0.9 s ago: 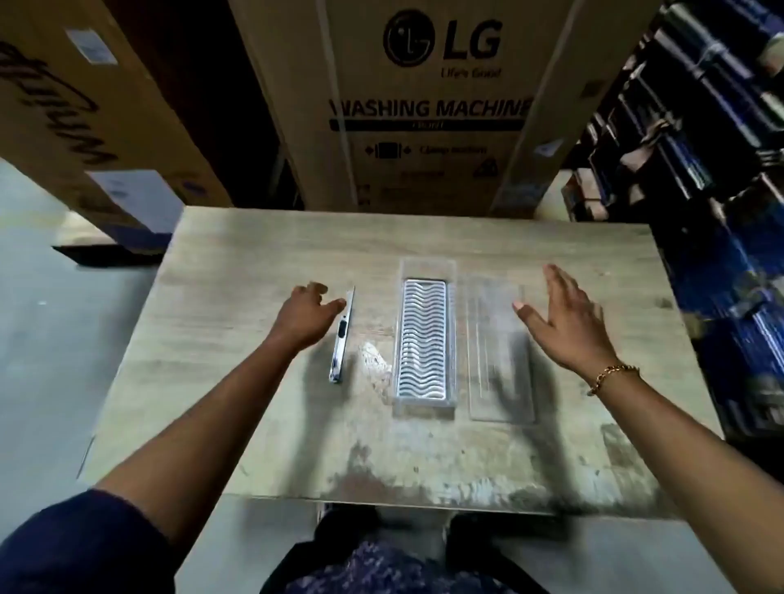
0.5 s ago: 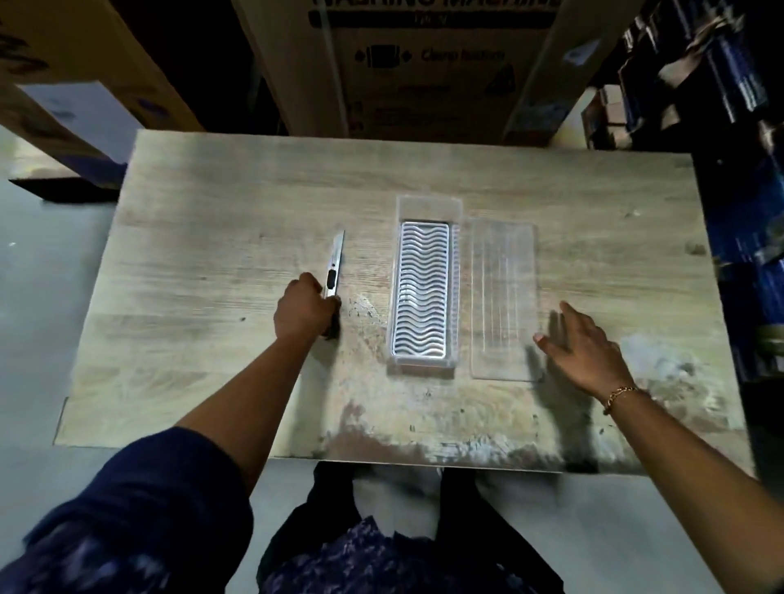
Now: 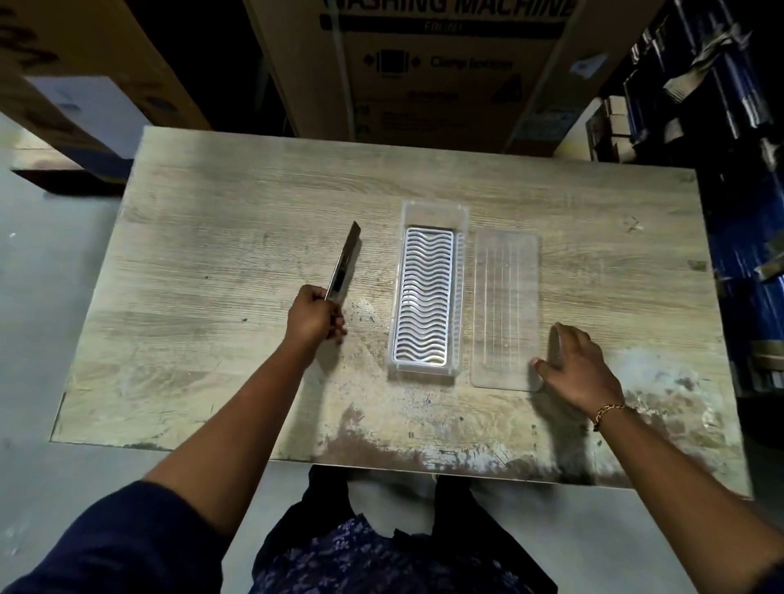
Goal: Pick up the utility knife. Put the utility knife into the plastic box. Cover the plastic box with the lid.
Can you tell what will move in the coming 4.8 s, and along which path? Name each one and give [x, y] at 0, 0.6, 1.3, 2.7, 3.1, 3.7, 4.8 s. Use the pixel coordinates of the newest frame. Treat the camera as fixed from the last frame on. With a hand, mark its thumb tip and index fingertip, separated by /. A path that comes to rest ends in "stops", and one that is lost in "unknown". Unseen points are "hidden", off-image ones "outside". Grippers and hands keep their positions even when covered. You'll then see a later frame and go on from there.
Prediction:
silver utility knife: [342, 271] [335, 248] [336, 283] [438, 298] [436, 303] stops
clear plastic lid: [506, 309] [506, 309] [506, 309] [506, 309] [506, 309] [504, 307] [435, 277]
left hand: [330, 307]/[328, 301] [333, 259]/[327, 298] [328, 299]/[339, 291] [437, 316]/[432, 282] [436, 318]/[426, 295] [393, 316]/[385, 297] [404, 297]/[405, 271]
right hand: [535, 360]/[558, 324] [530, 365]/[552, 331] [529, 365]/[552, 331] [528, 361]/[555, 325] [472, 339]/[539, 312] [484, 338]/[539, 321] [458, 293]/[462, 303]

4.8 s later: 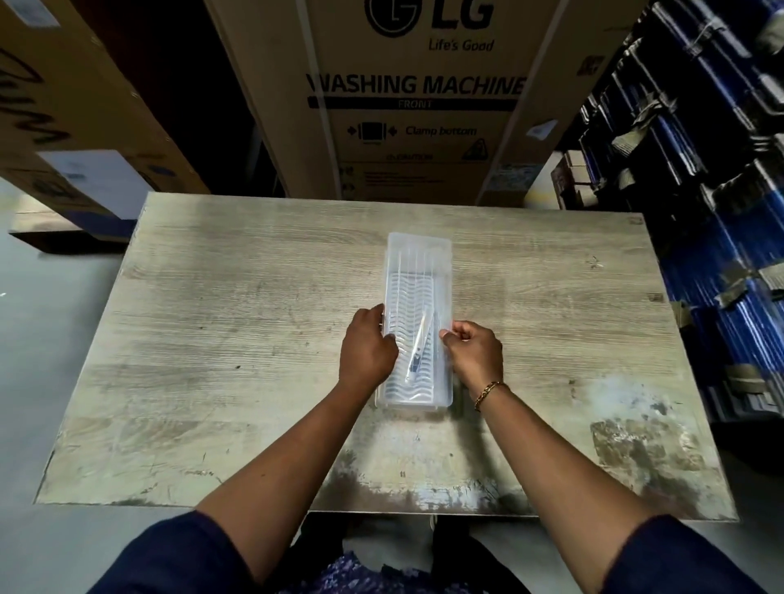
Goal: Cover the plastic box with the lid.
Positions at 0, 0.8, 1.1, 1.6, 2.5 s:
left hand: [390, 338]/[390, 314] [403, 371]/[391, 299] [399, 375]/[391, 299] [395, 385]/[389, 305] [411, 360]/[397, 296]
right hand: [440, 332]/[444, 341] [427, 387]/[439, 303] [426, 387]/[438, 303] [425, 395]/[436, 310] [417, 354]/[434, 295]

